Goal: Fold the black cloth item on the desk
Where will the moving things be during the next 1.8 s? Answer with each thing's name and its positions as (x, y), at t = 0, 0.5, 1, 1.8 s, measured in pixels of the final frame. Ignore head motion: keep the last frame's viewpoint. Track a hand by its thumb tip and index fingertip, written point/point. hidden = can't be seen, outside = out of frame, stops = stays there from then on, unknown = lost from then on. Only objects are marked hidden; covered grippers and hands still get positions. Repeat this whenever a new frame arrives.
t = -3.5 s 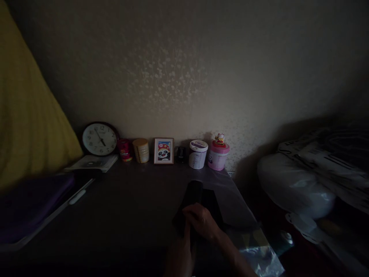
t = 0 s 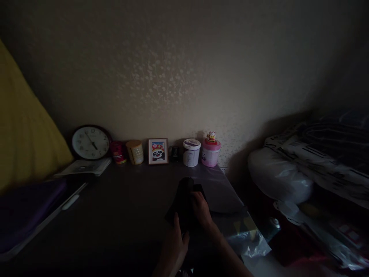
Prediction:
right hand: (194, 199)/(188, 195) (182, 217)/(182, 210) (183, 212)/(182, 217) (180, 199)/(174, 199)

